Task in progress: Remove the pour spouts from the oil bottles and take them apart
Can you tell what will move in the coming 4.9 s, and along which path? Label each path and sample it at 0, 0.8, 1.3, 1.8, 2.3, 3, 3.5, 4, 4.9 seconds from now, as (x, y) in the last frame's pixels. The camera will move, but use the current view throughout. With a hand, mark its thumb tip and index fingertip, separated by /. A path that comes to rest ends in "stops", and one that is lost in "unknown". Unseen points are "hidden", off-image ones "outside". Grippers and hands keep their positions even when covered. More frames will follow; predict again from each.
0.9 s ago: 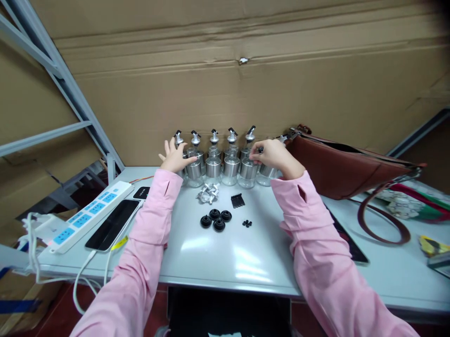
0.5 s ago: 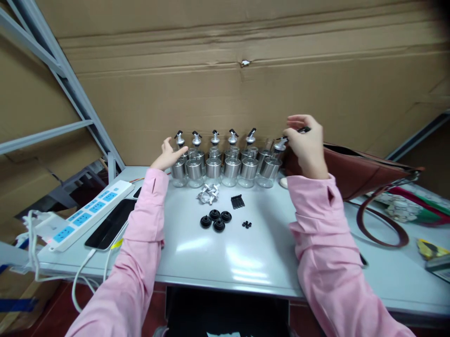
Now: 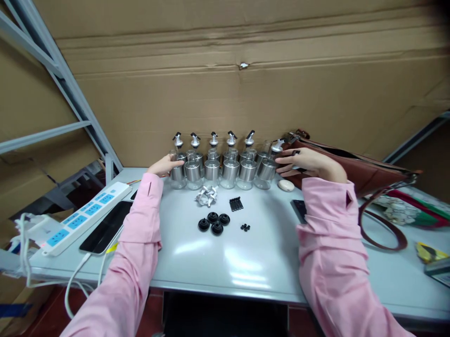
silver pour spout: hidden hidden (228, 193) (225, 208) (220, 212) (211, 191) (210, 190) (210, 192) (216, 196)
black spout lever: hidden hidden hidden (231, 204) (226, 218) (250, 199) (248, 200) (240, 197) hidden
left hand: (186, 162)/(183, 161) (215, 156)/(207, 132) (232, 199)/(231, 192) (222, 208)/(229, 202) (218, 212)/(221, 212) (216, 193)/(210, 196) (216, 191)/(202, 200) (216, 193)/(204, 203) (221, 199)/(208, 203)

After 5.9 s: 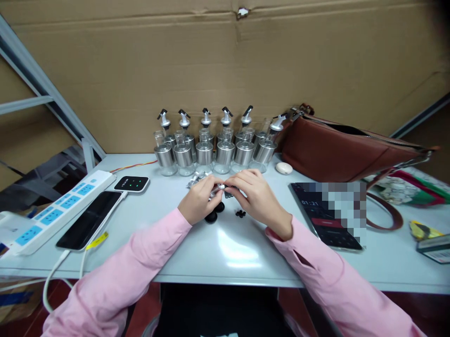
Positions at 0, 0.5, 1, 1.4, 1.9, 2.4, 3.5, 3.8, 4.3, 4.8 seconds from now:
small black spout cap: hidden hidden (225, 186) (230, 193) (235, 200) (239, 206) (240, 213) (240, 211) (239, 210) hidden
left hand: (221, 190)/(225, 185) (224, 191)/(226, 189) (223, 190)/(224, 189) (228, 196)/(224, 196) (227, 195)/(224, 192) (225, 193)/(222, 193) (224, 191)/(221, 191) (224, 191)/(221, 192) (222, 190)/(222, 190) (218, 185)/(217, 186)
right hand: (226, 188)/(224, 186) (226, 188)/(227, 194) (224, 189)/(226, 190) (224, 193)/(225, 197) (240, 198)/(235, 201) (238, 200)/(242, 209) (238, 214)/(240, 214) (242, 217)/(241, 212) (241, 215)/(240, 212) (226, 186)/(219, 191)

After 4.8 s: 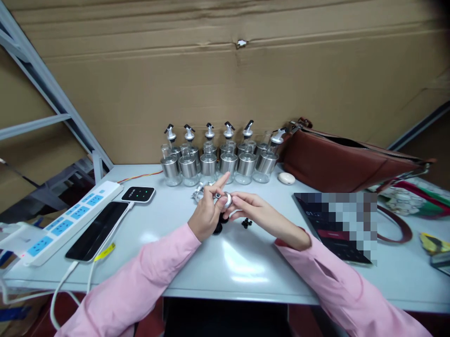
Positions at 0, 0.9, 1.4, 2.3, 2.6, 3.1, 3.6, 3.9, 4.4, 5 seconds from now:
silver pour spout: (224, 199) (222, 208) (215, 204) (218, 199) (220, 197) (222, 199) (222, 198) (217, 196) (215, 193) (221, 199)
black ribbed spout stopper: hidden (232, 206) (225, 205) (227, 200) stops
left hand: (223, 197)/(222, 198) (232, 216)/(229, 203) (222, 213)/(221, 203) (227, 207)/(227, 195) (227, 208)/(228, 191) (229, 208)/(231, 192) (228, 208)/(230, 193) (226, 208)/(224, 191) (223, 204)/(221, 188) (227, 204)/(225, 193)
right hand: (231, 198)/(224, 202) (229, 208)/(232, 203) (227, 209)/(226, 209) (223, 206)/(225, 201) (227, 205)/(227, 196) (228, 202)/(227, 197) (227, 204)/(226, 196) (227, 202)/(224, 195) (226, 202)/(221, 196) (228, 197)/(228, 192)

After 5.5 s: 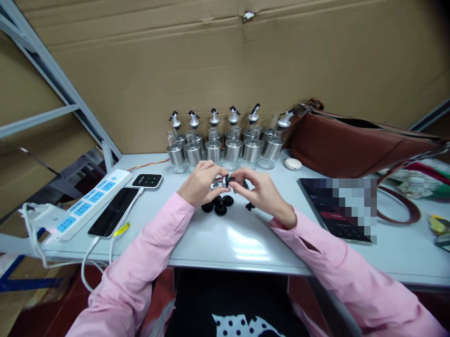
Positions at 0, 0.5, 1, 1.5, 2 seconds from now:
silver pour spout: (221, 182) (218, 178) (216, 178) (207, 175) hidden
black ribbed spout stopper: (229, 181) (227, 179) (226, 181) (233, 185) (221, 190)
left hand: (230, 190)/(226, 177) (230, 190)/(224, 174) (221, 184)/(217, 175) (213, 176)/(209, 165) (216, 182)/(213, 169)
right hand: (231, 183)/(231, 181) (231, 185)/(229, 183) (235, 186)/(232, 186) (240, 188)/(232, 185) (227, 194)/(221, 193)

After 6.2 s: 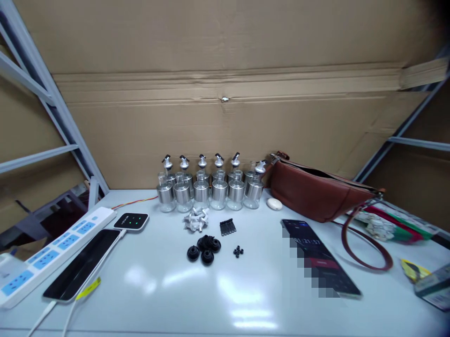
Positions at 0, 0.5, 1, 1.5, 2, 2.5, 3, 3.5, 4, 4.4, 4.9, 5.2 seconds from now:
glass oil bottle with steel sleeve: (254, 192) (254, 192) (254, 192) (261, 185) (235, 200) (233, 210) (229, 200) (256, 204) (254, 192) stops
silver pour spout: (260, 168) (260, 168) (260, 168) (250, 168) (237, 169) (242, 164) (262, 175) hidden hidden hidden hidden (222, 212)
black spout lever: (263, 163) (263, 163) (263, 163) (281, 150) (240, 164) (244, 159) (265, 159) (280, 172) (275, 172) (273, 172) (250, 176) (233, 204)

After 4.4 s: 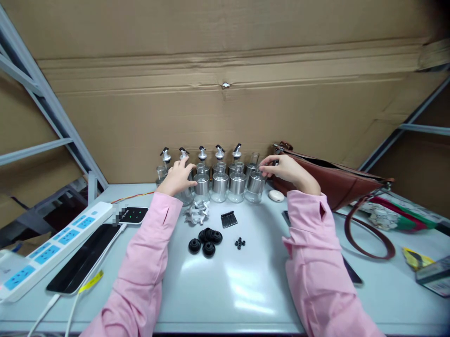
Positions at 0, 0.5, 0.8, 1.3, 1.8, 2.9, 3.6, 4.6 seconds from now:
silver pour spout: hidden hidden (223, 205) (216, 211) (216, 211) (202, 207) (204, 210) (208, 208)
black spout lever: (275, 163) (251, 168) (234, 197) (225, 207) (226, 208) (236, 196) (240, 212) (237, 215)
left hand: (195, 183)/(195, 168) (235, 195)/(226, 175) (222, 213)/(222, 207) (211, 219)/(215, 209) (216, 223)/(216, 208) (202, 210)/(203, 212) (204, 212)/(204, 213) (208, 212)/(213, 208)
right hand: (260, 168)/(261, 168) (230, 158)/(239, 177) (218, 200)/(220, 203) (223, 213)/(215, 205) (217, 220)/(217, 206) (241, 198)/(242, 208) (248, 215)/(243, 212) (245, 216)/(237, 217)

